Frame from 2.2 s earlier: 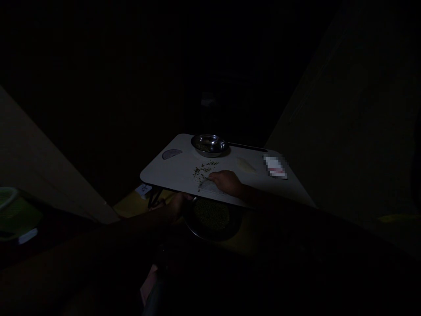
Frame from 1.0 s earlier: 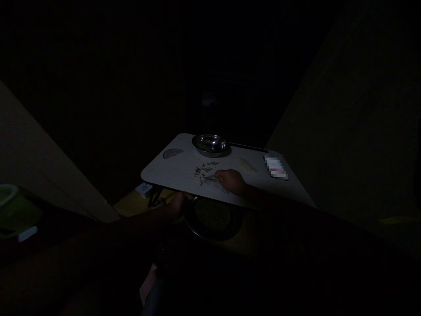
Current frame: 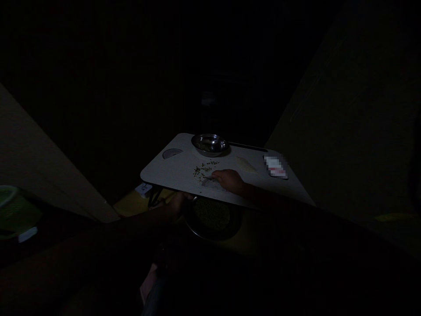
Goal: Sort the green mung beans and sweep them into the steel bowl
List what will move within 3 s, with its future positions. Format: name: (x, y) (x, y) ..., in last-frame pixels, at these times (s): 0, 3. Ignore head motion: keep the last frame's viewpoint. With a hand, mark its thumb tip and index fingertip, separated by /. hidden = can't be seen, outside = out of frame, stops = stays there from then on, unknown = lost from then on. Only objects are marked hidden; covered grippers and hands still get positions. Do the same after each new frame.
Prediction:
right hand: (215, 178)/(212, 178) (228, 160)/(230, 160)

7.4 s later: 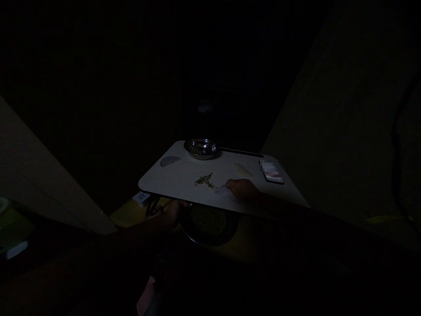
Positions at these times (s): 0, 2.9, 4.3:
large steel bowl of mung beans: (209, 223) (211, 226) (216, 228)
left hand: (188, 206)/(189, 206) (191, 207)/(191, 208) (196, 207)/(197, 208)

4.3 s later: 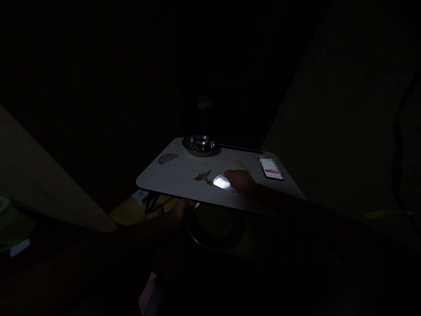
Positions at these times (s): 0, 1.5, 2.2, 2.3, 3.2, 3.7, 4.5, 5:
clear plastic scraper: (222, 182) (219, 183) (217, 183) (216, 183) (213, 192) (216, 192) (226, 193) (229, 185)
right hand: (227, 177)/(227, 178) (225, 179)/(225, 179) (223, 179)/(221, 179) (222, 179)/(221, 180) (216, 184)/(216, 185) (221, 185)/(216, 183) (232, 186)/(226, 185) (236, 178)/(230, 177)

